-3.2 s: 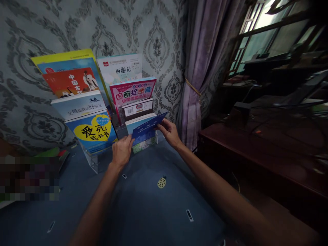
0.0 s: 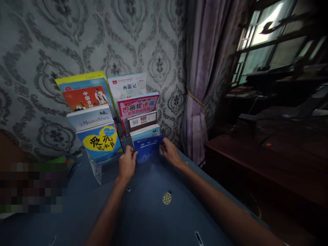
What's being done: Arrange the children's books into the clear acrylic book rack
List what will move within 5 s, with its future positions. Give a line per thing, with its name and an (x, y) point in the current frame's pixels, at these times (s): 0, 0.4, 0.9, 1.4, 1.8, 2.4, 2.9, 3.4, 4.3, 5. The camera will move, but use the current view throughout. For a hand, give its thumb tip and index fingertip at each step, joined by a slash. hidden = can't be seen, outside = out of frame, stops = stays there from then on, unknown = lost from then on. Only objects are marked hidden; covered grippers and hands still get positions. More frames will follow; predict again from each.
dark blue booklet: (149, 149) (147, 146) (147, 145) (147, 145) (144, 144) (146, 143) (146, 142) (145, 143) stops
purple and black book with magenta title band: hidden hidden hidden (31, 184) (31, 184) (31, 184) (31, 184) (31, 184) (29, 182) (27, 190)
left hand: (136, 152)/(135, 152) (137, 150)/(133, 146) (137, 148)/(132, 145) (137, 149)/(132, 146) (137, 152)/(130, 146) (135, 153)/(133, 144) (135, 153)/(134, 145) (134, 154)/(133, 145) (60, 182)/(63, 175) (43, 197)/(51, 186)
right hand: (161, 145)/(159, 145) (159, 144)/(159, 139) (158, 140)/(156, 136) (159, 130)/(157, 127) (149, 120)/(149, 120) (149, 124)/(151, 125) (150, 123)/(152, 123) (148, 154)/(148, 154) (124, 177)/(124, 178) (129, 177)/(124, 179)

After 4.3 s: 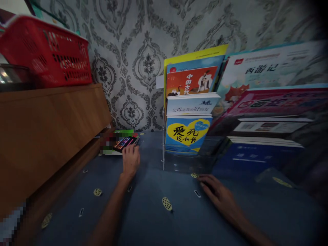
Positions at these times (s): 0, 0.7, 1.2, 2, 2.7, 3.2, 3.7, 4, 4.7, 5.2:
purple and black book with magenta title band: (125, 143) (119, 147) (123, 154) (131, 163) (145, 197) (146, 198) (147, 199) (147, 200) (147, 202) (151, 198)
left hand: (137, 152)/(139, 147) (125, 156)/(128, 150) (128, 163)/(130, 156) (134, 178)/(137, 166) (141, 230)/(145, 194) (138, 186)/(137, 173) (135, 184)/(137, 173) (136, 186)/(137, 175) (142, 223)/(145, 196) (136, 207)/(144, 202)
right hand: (200, 183)/(195, 181) (206, 187)/(198, 184) (191, 186)/(185, 184) (142, 160)/(145, 159) (158, 185)/(159, 183) (159, 190)/(158, 182) (146, 200)/(147, 180) (164, 201)/(162, 181) (160, 226)/(156, 196) (167, 219)/(162, 193)

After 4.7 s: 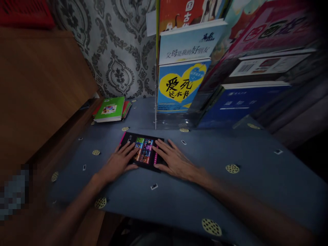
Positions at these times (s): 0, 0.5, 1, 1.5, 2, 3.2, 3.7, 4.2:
purple and black book with magenta title band: (142, 151) (144, 146) (147, 157) (150, 162) (152, 162) (150, 155) (151, 141) (155, 141)
left hand: (139, 167)/(140, 149) (133, 157)/(139, 153) (127, 146)/(130, 153) (155, 150)/(161, 139) (135, 140)/(138, 131) (141, 152)/(139, 148) (130, 124)/(140, 124) (136, 135)/(134, 129)
right hand: (154, 166)/(150, 148) (159, 160)/(155, 144) (172, 140)/(163, 135) (165, 155)/(160, 143) (144, 150)/(143, 138) (161, 167)/(162, 145) (166, 138)/(164, 130) (176, 134)/(168, 138)

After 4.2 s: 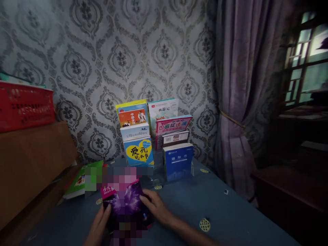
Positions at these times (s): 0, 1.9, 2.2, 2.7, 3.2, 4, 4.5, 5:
purple and black book with magenta title band: (126, 208) (132, 119) (134, 122) (135, 126) (135, 129) (136, 131) stops
left hand: (107, 205)/(107, 198) (129, 119)/(125, 119) (131, 124)/(128, 124) (132, 131)/(128, 132) (135, 138)/(129, 139) (129, 135)/(124, 136) (124, 138)/(125, 143) (122, 142)/(126, 140)
right hand: (139, 195)/(137, 201) (142, 112)/(139, 114) (143, 110)/(141, 114) (146, 112)/(144, 112) unknown

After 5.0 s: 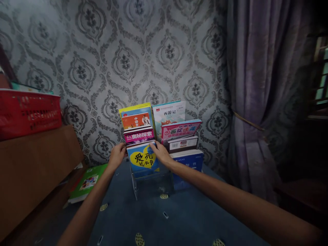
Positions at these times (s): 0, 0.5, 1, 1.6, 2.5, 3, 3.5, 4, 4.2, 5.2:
green book: (89, 182) (89, 182) (89, 182) (84, 184) (87, 183) (88, 183) (91, 204) (92, 204) (95, 204) (90, 202)
left hand: (125, 148)/(129, 146) (123, 150)/(124, 147) (124, 181)/(128, 176) (95, 198)/(96, 190) (99, 190)/(93, 187) (94, 188)/(93, 189) (105, 217)/(101, 220) (93, 212)/(85, 202) (91, 215)/(87, 203) (75, 218)/(83, 221)
right hand: (150, 142)/(149, 142) (150, 148)/(151, 138) (148, 172)/(144, 163) (142, 202)/(137, 190) (144, 205)/(139, 203) (144, 204)/(140, 204) (144, 204)/(140, 204) (121, 226)/(115, 219) (106, 225)/(106, 210) (103, 217)/(106, 200)

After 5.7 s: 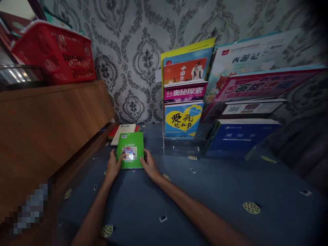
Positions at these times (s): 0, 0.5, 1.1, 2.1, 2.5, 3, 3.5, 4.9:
green book: (130, 151) (133, 162) (156, 197) (156, 197) (156, 195) stops
left hand: (122, 154)/(116, 148) (125, 157)/(122, 159) (135, 182)/(131, 184) (144, 180)/(145, 172) (175, 205)/(183, 194) outside/(198, 245) outside/(176, 240) (144, 182)/(142, 175)
right hand: (140, 157)/(141, 148) (143, 157)/(144, 151) (166, 183)/(167, 180) (158, 165)/(153, 157) (159, 163)/(154, 156) (157, 168)/(153, 159) (157, 170)/(153, 161) (167, 193)/(169, 168)

